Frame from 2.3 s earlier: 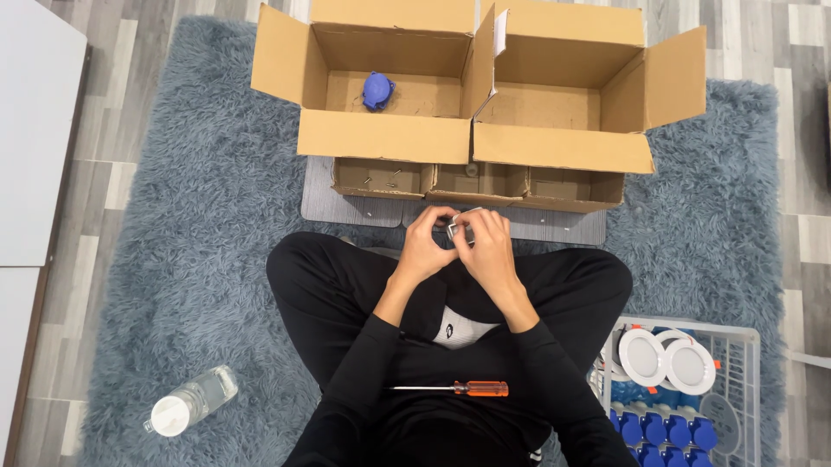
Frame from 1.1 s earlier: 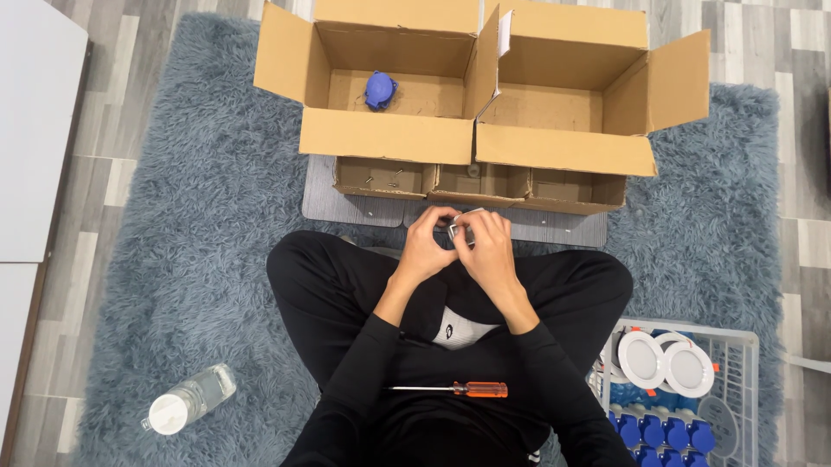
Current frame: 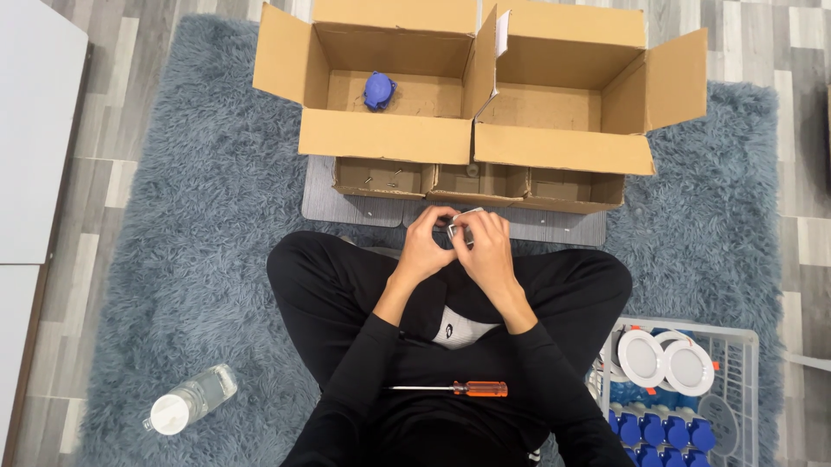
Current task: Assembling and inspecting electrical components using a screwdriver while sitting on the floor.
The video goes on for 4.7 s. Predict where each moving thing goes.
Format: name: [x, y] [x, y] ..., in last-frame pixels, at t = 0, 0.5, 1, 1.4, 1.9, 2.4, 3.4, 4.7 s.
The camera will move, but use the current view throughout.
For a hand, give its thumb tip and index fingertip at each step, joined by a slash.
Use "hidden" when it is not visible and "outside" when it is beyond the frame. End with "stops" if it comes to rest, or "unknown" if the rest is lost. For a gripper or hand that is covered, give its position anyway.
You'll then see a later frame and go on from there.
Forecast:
left hand: [466, 245]/[457, 215] [466, 247]/[455, 214] [469, 260]/[466, 212] [475, 248]/[461, 207] [477, 241]/[460, 204] [477, 256]/[462, 221] [476, 256]/[454, 209] [472, 260]/[454, 225]
right hand: [458, 228]/[455, 225] [469, 233]/[462, 233] [468, 221]/[464, 221] [472, 220]/[468, 217] [483, 216]/[482, 214] [505, 228]/[505, 221] [504, 238]/[505, 229] [465, 249]/[462, 249]

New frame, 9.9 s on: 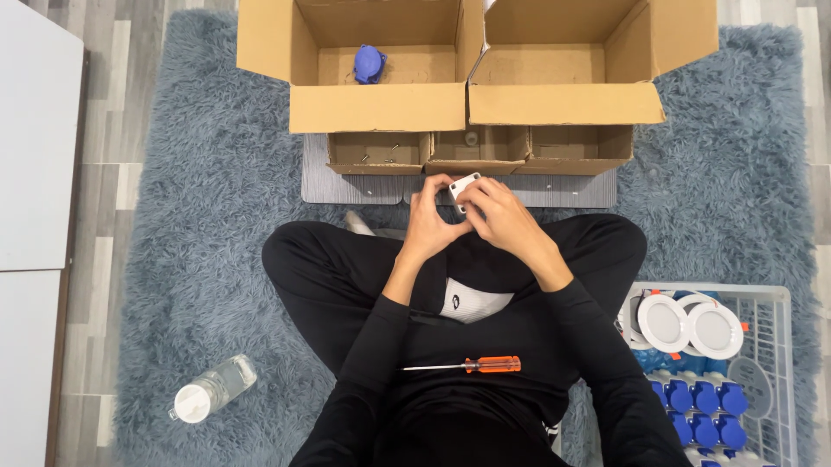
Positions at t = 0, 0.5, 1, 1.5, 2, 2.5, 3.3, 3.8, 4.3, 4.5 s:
white square plastic socket housing: [465, 191] [465, 191] [464, 192] [465, 192] [464, 189] [468, 189] [471, 193] [454, 203] [446, 224] [450, 227]
left hand: [472, 224]/[452, 184] [473, 223]/[452, 184] [470, 225]/[451, 185] [471, 224]/[451, 184] [471, 224]/[452, 184] [472, 223]/[453, 182] [477, 222]/[456, 183] [467, 225]/[443, 174] [445, 236]/[443, 201] [459, 255]/[449, 212]
right hand: [466, 203]/[461, 205] [465, 203]/[462, 207] [466, 201]/[462, 204] [468, 202]/[462, 205] [468, 201]/[464, 203] [470, 201]/[464, 203] [487, 179]/[478, 179] [501, 188]/[494, 186] [497, 192]/[492, 188] [494, 199]/[487, 184]

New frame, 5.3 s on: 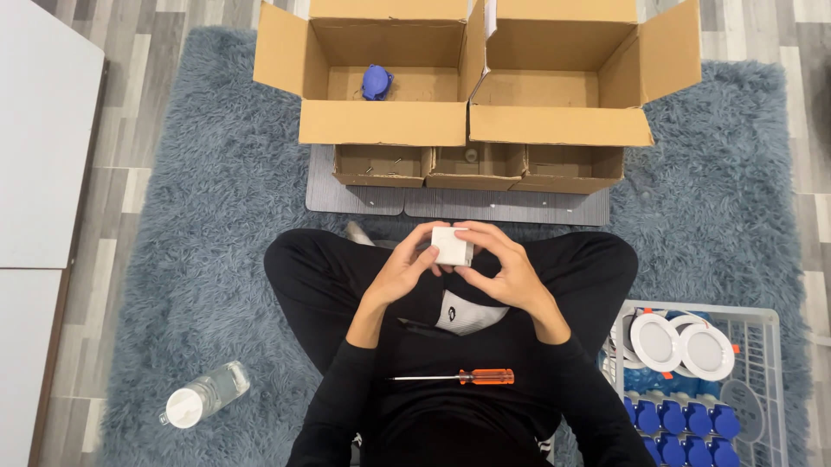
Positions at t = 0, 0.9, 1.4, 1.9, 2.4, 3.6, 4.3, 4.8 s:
white square plastic socket housing: [452, 246] [454, 249] [451, 249] [452, 247] [455, 245] [453, 236] [539, 70] [523, 67]
left hand: [437, 246]/[447, 224] [450, 263]/[449, 223] [444, 250]/[450, 226] [442, 250]/[443, 216] [444, 252]/[442, 214] [454, 263]/[443, 209] [436, 252]/[432, 218] [431, 242]/[429, 224]
right hand: [457, 268]/[456, 233] [463, 263]/[467, 213] [460, 270]/[459, 230] [462, 265]/[462, 225] [466, 258]/[464, 221] [465, 254]/[466, 210] [544, 102]/[561, 51] [525, 68]/[528, 48]

